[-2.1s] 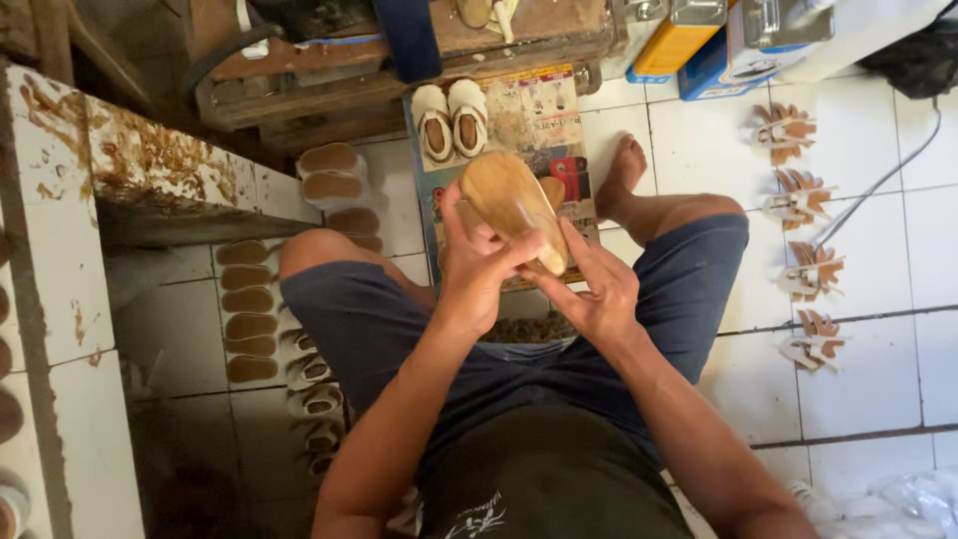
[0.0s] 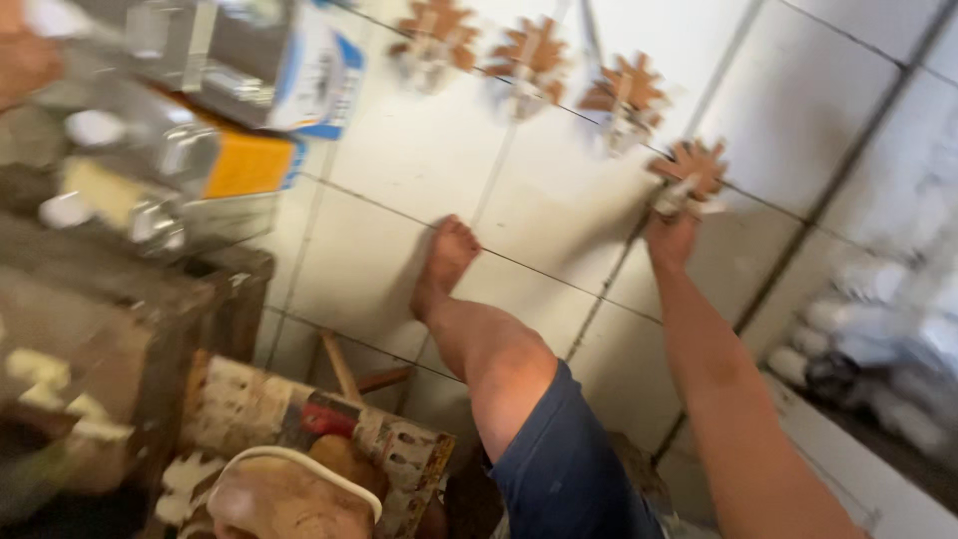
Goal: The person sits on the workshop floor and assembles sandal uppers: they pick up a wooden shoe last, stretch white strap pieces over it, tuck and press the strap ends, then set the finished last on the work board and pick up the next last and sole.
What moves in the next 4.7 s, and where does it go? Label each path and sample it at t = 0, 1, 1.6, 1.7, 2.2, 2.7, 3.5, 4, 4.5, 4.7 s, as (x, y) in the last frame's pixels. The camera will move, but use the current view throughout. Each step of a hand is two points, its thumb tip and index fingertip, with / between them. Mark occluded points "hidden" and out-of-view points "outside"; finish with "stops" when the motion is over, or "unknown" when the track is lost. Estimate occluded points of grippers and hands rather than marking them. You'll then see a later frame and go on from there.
wooden shoe last with sole: hidden outside outside outside (282, 454) (213, 470) outside outside outside outside
white strappy sandal upper: (689, 177) (253, 172) (120, 530) (117, 537) outside outside outside outside outside outside
white strappy sandal upper: (689, 177) (239, 188) (153, 483) (159, 479) (170, 476) stops
right hand: (648, 190)/(667, 176) (387, 183)/(381, 245) (205, 460)/(192, 421) (204, 458)/(164, 433) (151, 459)/(152, 442) (75, 327)/(147, 321) outside outside outside outside

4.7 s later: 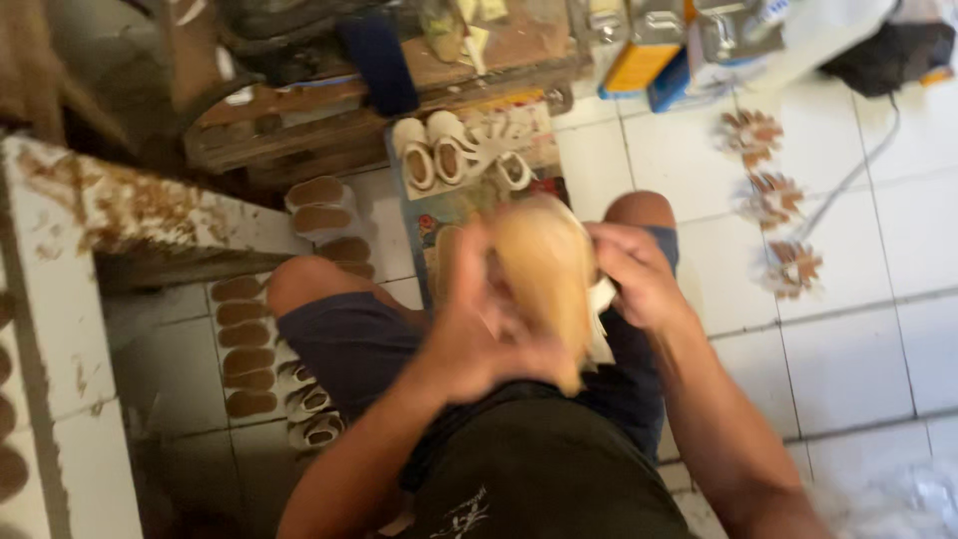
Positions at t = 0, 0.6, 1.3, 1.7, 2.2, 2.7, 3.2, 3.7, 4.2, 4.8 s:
wooden shoe last with sole: (546, 284) (463, 209) (440, 252) (470, 266) (495, 264) (509, 307) (518, 370) (525, 434) (527, 462) (531, 459)
white strappy sandal upper: (599, 314) (525, 205) (561, 204) (451, 258) (477, 222) (512, 281) (520, 338) (524, 412) (525, 435) (527, 429)
left hand: (554, 347)/(505, 213) (489, 244)/(419, 171) (459, 260)/(407, 223) (476, 272)/(462, 236) (507, 276)/(491, 226) (524, 340)/(494, 244) (526, 405)/(508, 306) (538, 491)/(508, 369) (532, 526)/(509, 393) (515, 447)/(511, 401)
right hand: (571, 266)/(559, 226) (489, 277)/(523, 216) (576, 261)/(584, 263) (487, 306)/(493, 291) (501, 290)/(532, 260) (541, 302)/(600, 245) (536, 349)/(534, 334) (538, 427)/(550, 396) (532, 452)/(530, 413) (537, 446)/(525, 416)

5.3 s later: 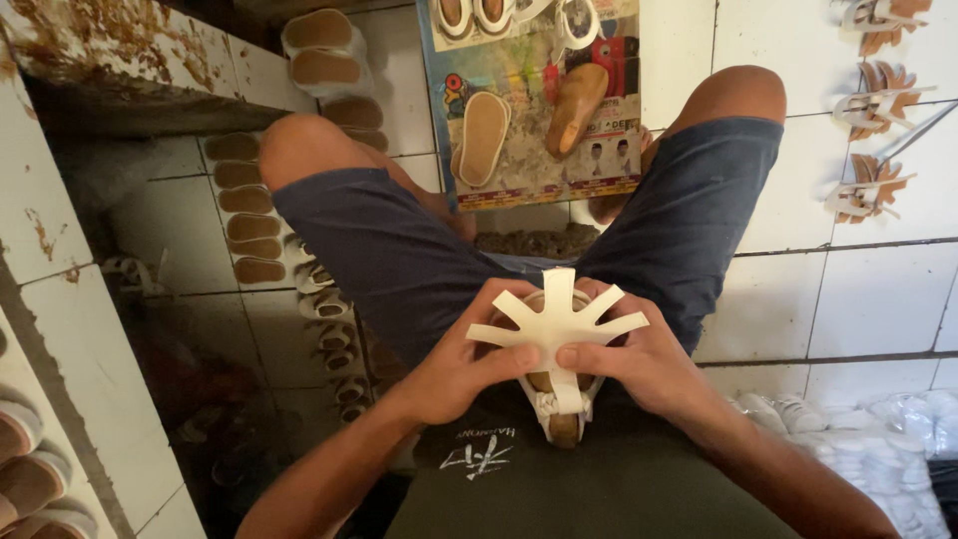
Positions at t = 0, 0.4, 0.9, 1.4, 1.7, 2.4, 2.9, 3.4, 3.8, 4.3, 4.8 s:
wooden shoe last with sole: (558, 367) (561, 369) (558, 368) (561, 373) (544, 382) (510, 389) (503, 388) (510, 394) (556, 376) (598, 377) (612, 382)
white strappy sandal upper: (557, 335) (560, 333) (555, 335) (556, 340) (529, 354) (498, 361) (483, 363) (496, 374) (550, 343) (610, 350) (622, 353)
left hand: (534, 355)/(539, 300) (551, 358)/(549, 302) (549, 364)/(545, 310) (548, 371)/(544, 312) (521, 379)/(510, 316) (482, 384)/(462, 308) (470, 390)/(459, 322) (490, 400)/(471, 332) (544, 371)/(540, 308) (578, 359)/(567, 338) (561, 341)/(573, 341)
right hand: (566, 356)/(555, 315) (568, 354)/(556, 312) (567, 354)/(556, 315) (569, 358)/(551, 312) (562, 378)/(548, 313) (571, 355)/(556, 359) (550, 356)/(529, 358) (546, 371)/(500, 262) (558, 361)/(550, 307) (635, 351)/(602, 309) (652, 353)/(611, 312)

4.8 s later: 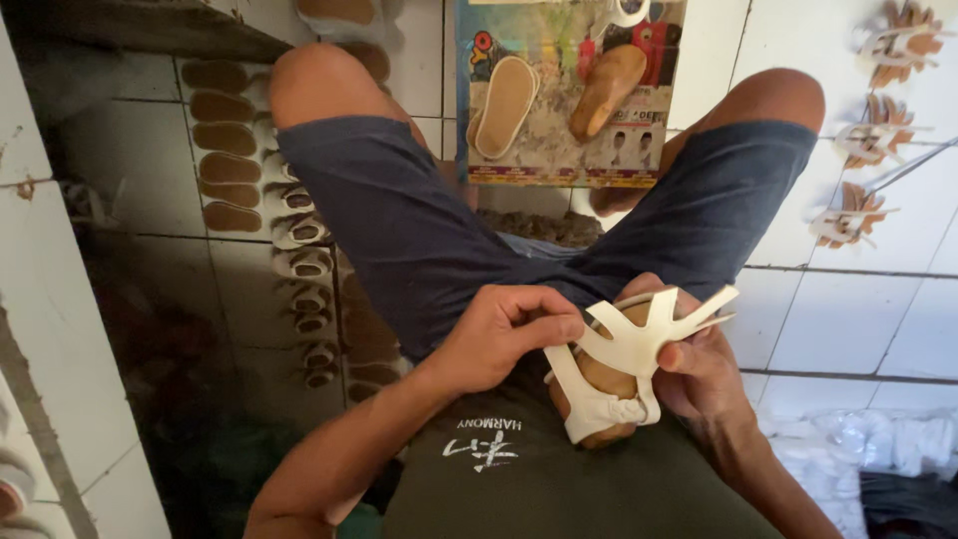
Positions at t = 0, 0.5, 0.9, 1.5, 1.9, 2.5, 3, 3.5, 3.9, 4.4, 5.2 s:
wooden shoe last with sole: (617, 374) (580, 372) (570, 358) (544, 318) (590, 368) (619, 417) (605, 390) (567, 366) (573, 375) (575, 382) (580, 400)
white strappy sandal upper: (632, 347) (595, 337) (577, 323) (547, 286) (606, 347) (617, 441) (595, 408) (575, 354) (583, 361) (580, 370) (584, 402)
left hand: (571, 328)/(581, 330) (544, 328)/(561, 319) (526, 318)/(548, 305) (515, 278)/(530, 257) (555, 327)/(561, 333) (569, 388)/(606, 357) (565, 382)/(587, 300) (565, 346)/(554, 303) (572, 358)/(570, 312) (571, 372)/(568, 323) (577, 413)/(574, 360)
right hand: (667, 350)/(622, 305) (627, 347)/(604, 291) (615, 334)/(592, 280) (580, 300)/(567, 255) (647, 343)/(606, 307) (644, 452)/(627, 384) (616, 426)/(606, 329) (587, 360)/(577, 263) (583, 290)/(584, 299) (588, 303)/(587, 304) (629, 393)/(609, 361)

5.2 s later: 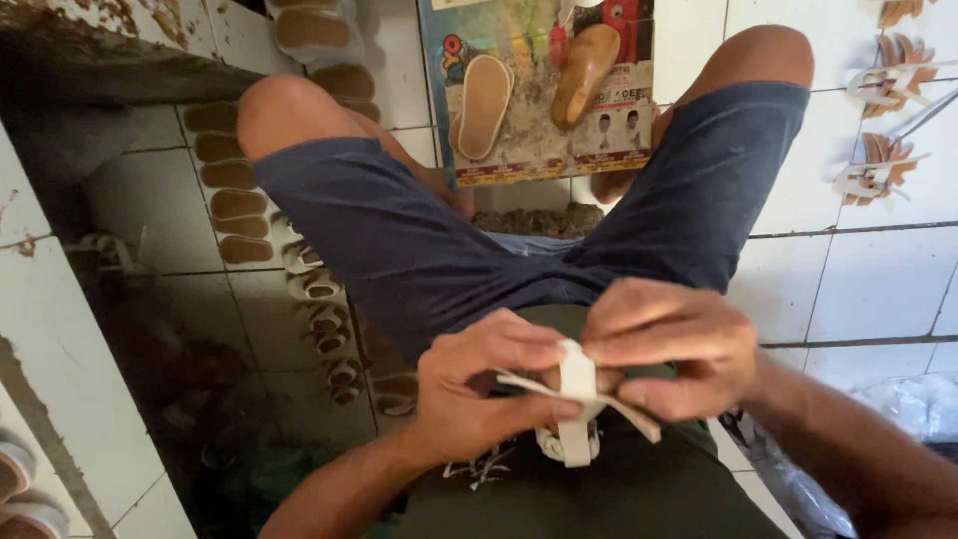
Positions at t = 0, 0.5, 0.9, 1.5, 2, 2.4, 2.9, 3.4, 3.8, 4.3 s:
wooden shoe last with sole: (572, 397) (565, 383) (531, 369) (541, 402) (548, 375) (549, 374) (560, 390) (573, 403) (590, 366) (591, 394)
white strappy sandal upper: (576, 398) (569, 371) (526, 353) (544, 402) (551, 361) (554, 359) (564, 381) (577, 402) (594, 342) (598, 382)
left hand: (571, 411)/(559, 355) (557, 382)/(538, 317) (495, 353)/(491, 300) (515, 412)/(513, 343) (530, 358)/(529, 310) (532, 361)/(530, 308) (548, 384)/(548, 320) (570, 416)/(564, 326) (576, 358)/(557, 307) (566, 345)/(612, 285)
right hand: (626, 384)/(598, 352) (644, 353)/(577, 320) (571, 306)/(560, 302) (574, 357)/(503, 288) (601, 339)/(579, 298) (585, 303)/(576, 304) (589, 324)/(583, 337) (605, 361)/(542, 249) (619, 340)/(619, 230) (648, 391)/(630, 242)

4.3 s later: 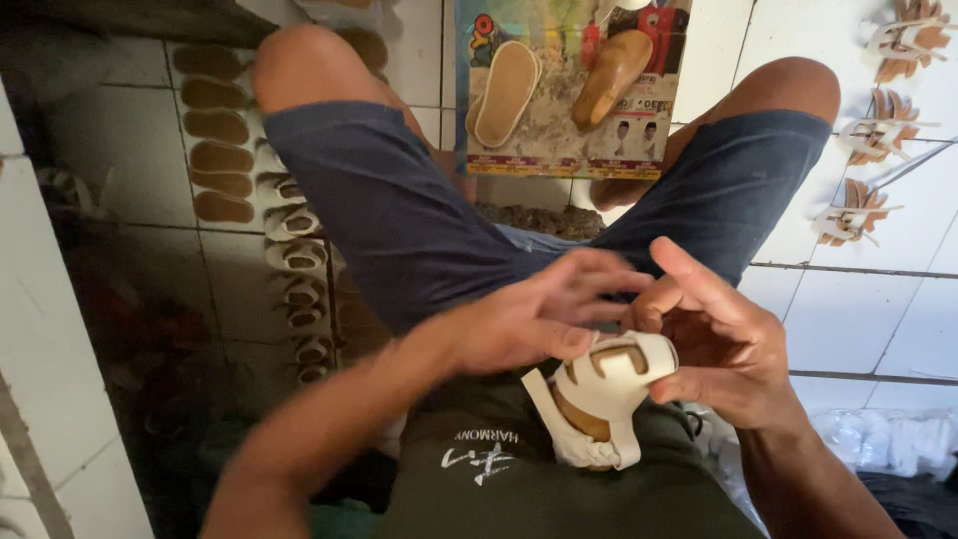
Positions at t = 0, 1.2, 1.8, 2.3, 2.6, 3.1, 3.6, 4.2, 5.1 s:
wooden shoe last with sole: (602, 398) (578, 417) (567, 365) (559, 274) (578, 170) (577, 177) (567, 195) (566, 180) (572, 63)
white strappy sandal upper: (608, 386) (584, 417) (568, 343) (560, 241) (562, 133) (549, 148) (536, 174) (535, 157) (550, 29)
left hand: (580, 346)/(629, 292) (555, 385)/(604, 335) (545, 341)/(544, 310) (567, 356)/(529, 191) (583, 214)/(515, 95) (557, 199)/(548, 131) (577, 262)/(566, 165) (537, 190)/(537, 128) (562, 137)/(527, 90)
right hand: (659, 401)/(659, 250) (607, 447)/(638, 262) (576, 344)/(599, 228) (591, 288)/(639, 180) (569, 262)/(646, 183) (603, 258)/(657, 185) (608, 269)/(639, 211) (601, 240)/(641, 175) (634, 117)/(637, 51)

